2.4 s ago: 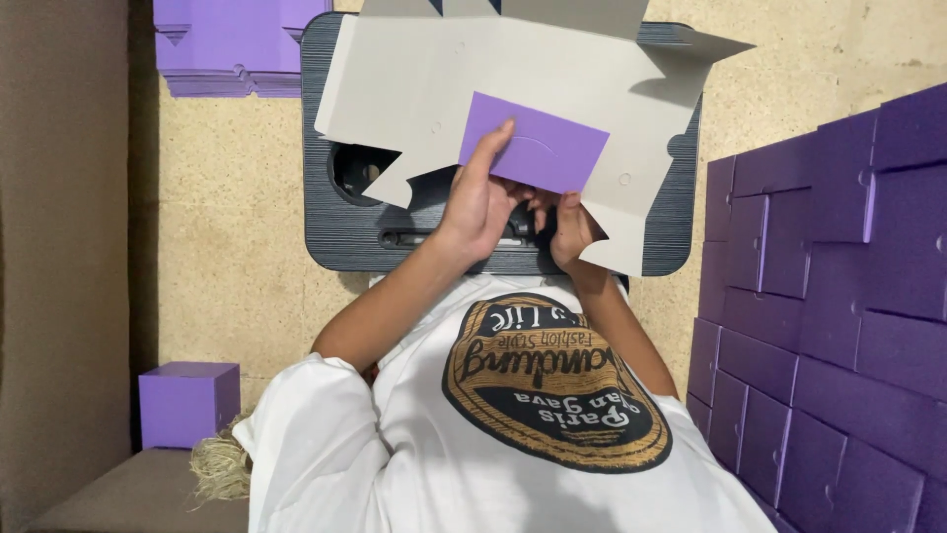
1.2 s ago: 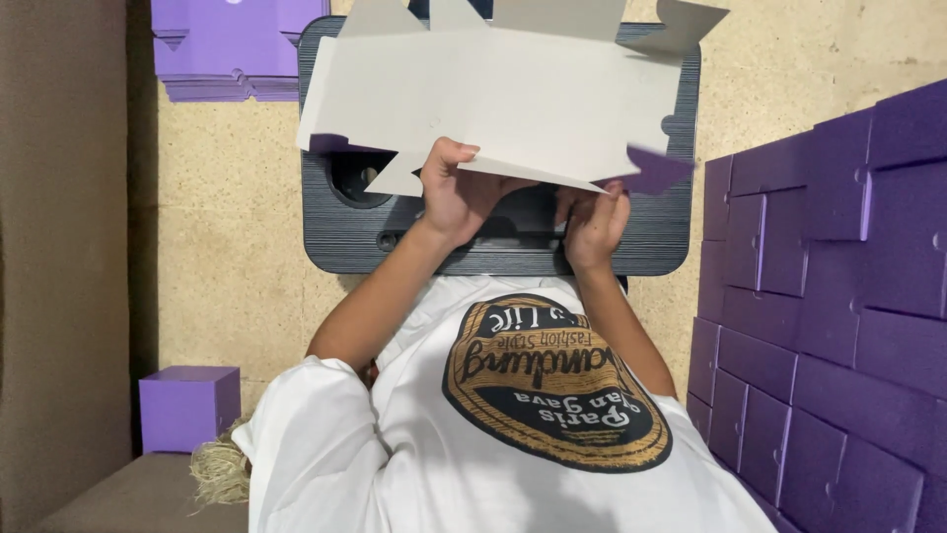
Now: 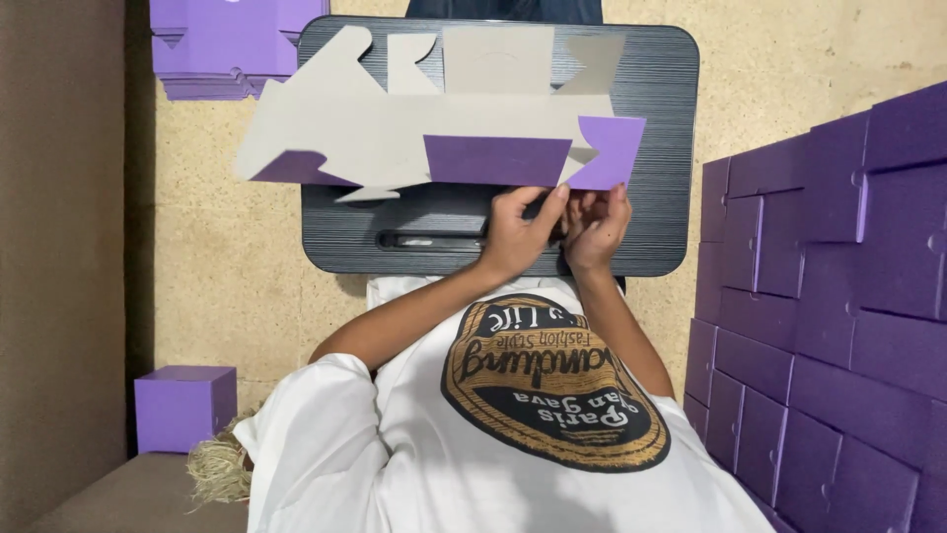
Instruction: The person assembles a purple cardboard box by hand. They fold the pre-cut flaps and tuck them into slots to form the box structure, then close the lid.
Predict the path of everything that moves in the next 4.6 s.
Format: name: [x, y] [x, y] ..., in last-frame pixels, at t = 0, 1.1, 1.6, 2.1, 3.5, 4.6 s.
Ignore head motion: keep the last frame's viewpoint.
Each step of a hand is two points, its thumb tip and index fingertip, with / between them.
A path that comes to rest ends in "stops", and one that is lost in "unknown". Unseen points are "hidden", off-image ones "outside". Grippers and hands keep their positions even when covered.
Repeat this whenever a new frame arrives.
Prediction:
purple folding cardboard box: [473, 126] [481, 135] [482, 128] [520, 123] [540, 115] [564, 83]
left hand: [569, 187]/[569, 219] [617, 290]/[611, 291] [550, 236]/[549, 197] [553, 137]/[565, 135] [597, 93]/[593, 113] [596, 12]/[586, 92]
right hand: [622, 185]/[586, 206] [637, 195]/[614, 221] [626, 212]/[639, 199] [710, 151]/[725, 154] [651, 94]/[667, 64] [633, 148]/[646, 151]

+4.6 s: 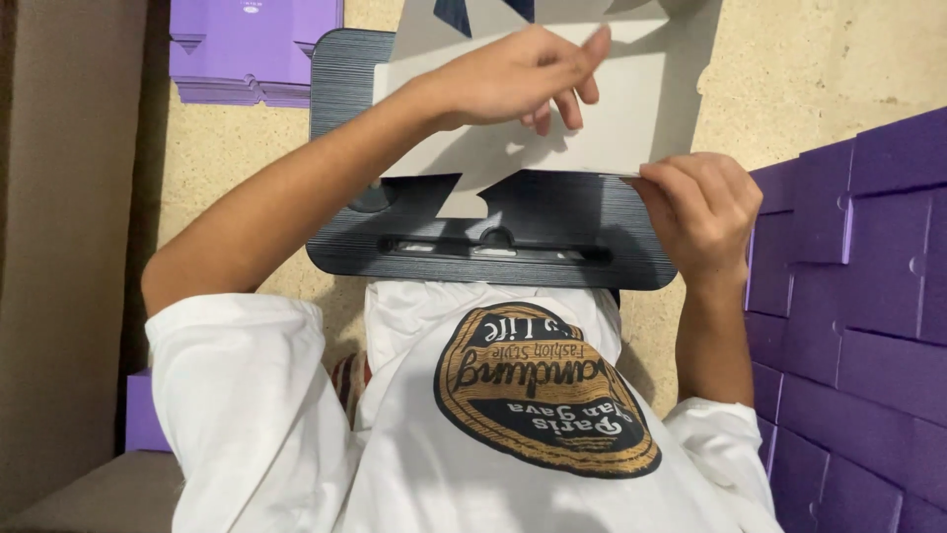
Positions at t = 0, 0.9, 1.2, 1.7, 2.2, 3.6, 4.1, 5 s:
purple folding cardboard box: [570, 104] [510, 102] [516, 132] [537, 156] [542, 156] [563, 173] [567, 177] [507, 167]
left hand: [604, 40]/[591, 113] [576, 91]/[583, 86] [581, 132]/[577, 137] [586, 189]/[573, 161] [582, 198]/[560, 134] [479, 202]/[465, 166] [453, 226]/[444, 201] [526, 231]/[523, 222]
right hand: [633, 168]/[646, 170] [590, 195]/[589, 200] [574, 222]/[589, 204] [637, 220]/[627, 230] [732, 240]/[717, 256] [623, 231]/[619, 250] [617, 230]/[619, 236] [537, 257]/[538, 254]

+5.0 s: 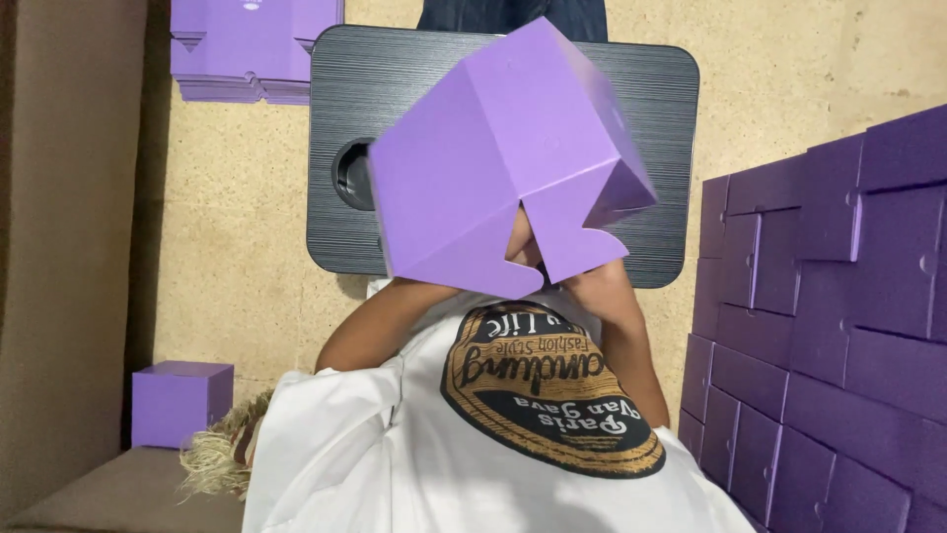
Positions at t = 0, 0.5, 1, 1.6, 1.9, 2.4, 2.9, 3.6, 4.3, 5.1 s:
purple folding cardboard box: [511, 160] [450, 157] [602, 148] [616, 149] [615, 150] [620, 136] [614, 135] [614, 133] [614, 128] [620, 117]
left hand: [530, 225]/[527, 216] [539, 228]/[537, 227] [539, 199]/[569, 181] [497, 209]/[500, 199] [514, 207]/[507, 201] [529, 163]/[522, 162] [533, 163]/[536, 153] [539, 177]/[543, 172] [543, 184]/[546, 180] [569, 203]/[566, 190]
right hand: [541, 251]/[541, 249] [513, 288]/[512, 279] [538, 268]/[535, 261] [615, 247]/[642, 216] [650, 241]/[656, 224] [694, 167]/[763, 141] [678, 152]/[699, 123] [650, 152]/[666, 134] [633, 172]/[645, 156] [612, 203]/[614, 167]

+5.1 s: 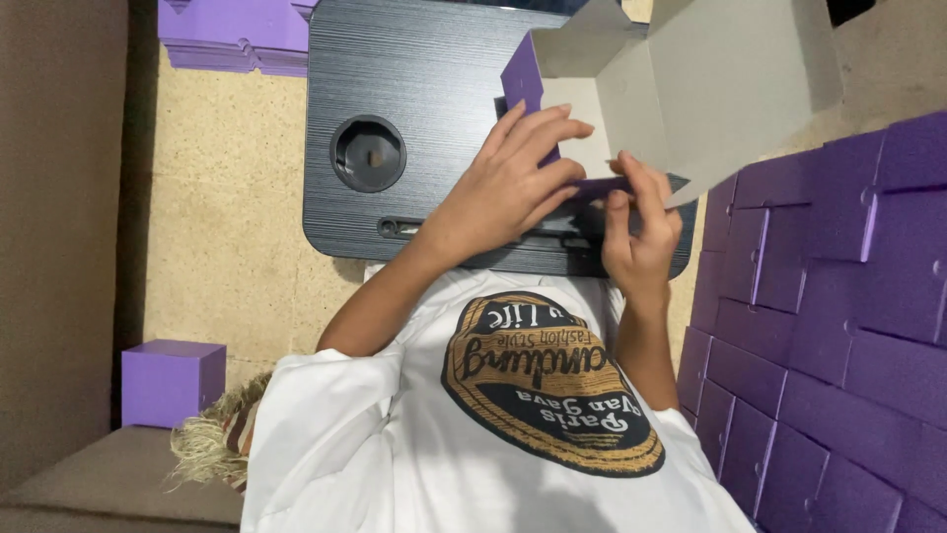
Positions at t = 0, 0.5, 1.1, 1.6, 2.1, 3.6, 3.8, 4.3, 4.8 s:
purple folding cardboard box: [636, 101] [644, 104] [674, 90] [628, 140] [611, 121] [626, 141] [630, 149] [638, 125] [610, 86]
left hand: [577, 190]/[575, 177] [591, 194]/[593, 205] [641, 242]/[633, 200] [567, 187]/[608, 171] [552, 185]/[561, 209] [598, 220]/[602, 225] [604, 224]/[604, 253] [594, 174]/[612, 171] [538, 122]/[501, 91]
right hand: [623, 192]/[626, 154] [666, 81]/[640, 84] [723, 77]/[700, 134] [589, 200]/[609, 161] [601, 211]/[611, 198] [653, 223]/[653, 240] [631, 205]/[637, 227] [611, 115]/[623, 141] [529, 73]/[553, 73]

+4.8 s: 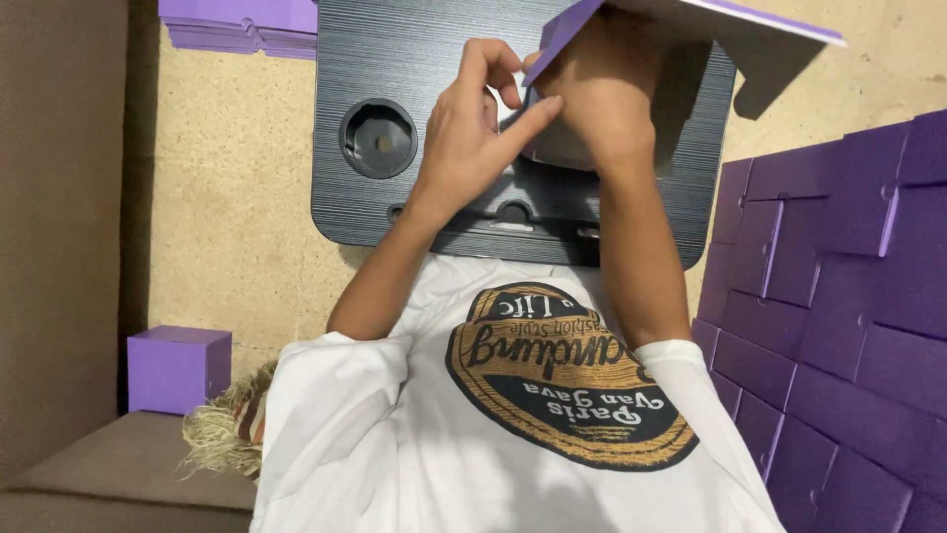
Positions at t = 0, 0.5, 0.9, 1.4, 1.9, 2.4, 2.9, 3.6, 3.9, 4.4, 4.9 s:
purple folding cardboard box: [629, 71] [601, 76] [599, 87] [598, 96] stops
left hand: [555, 108]/[517, 74] [510, 63]/[517, 46] [514, 64]/[516, 36] [524, 67]/[529, 42] [524, 69]/[528, 44] [522, 68]/[527, 46] [523, 68]/[529, 48] [516, 65]/[521, 48] [515, 65]/[520, 49] [515, 65]/[520, 49] [511, 82]/[523, 43]
right hand: [542, 57]/[568, 57] [649, 102]/[648, 115] [704, 95]/[696, 113] [692, 102]/[676, 131] [676, 108]/[669, 129] [684, 109]/[674, 128] [679, 111]/[671, 129] [670, 115]/[664, 124] [669, 115]/[662, 124] [668, 114]/[661, 126] [660, 113]/[655, 123]

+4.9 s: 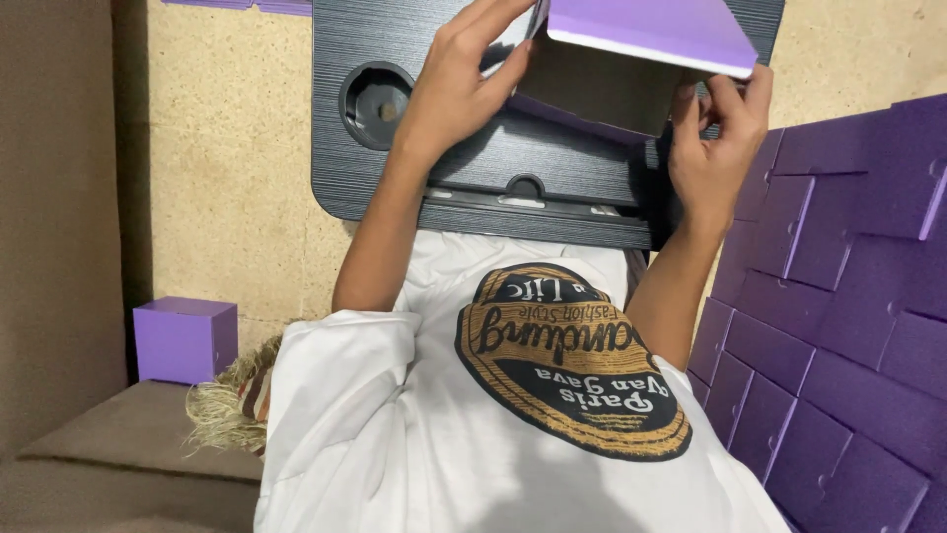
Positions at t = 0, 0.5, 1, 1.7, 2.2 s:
left hand: [525, 42]/outside [530, 49]/[560, 8] [550, 102]/[563, 33] [548, 80]/[560, 69] [534, 89]/[555, 73]
right hand: [690, 79]/[683, 91] [699, 96]/[734, 45] [693, 127]/[726, 68] [668, 107]/[677, 94] [667, 115]/[666, 100]

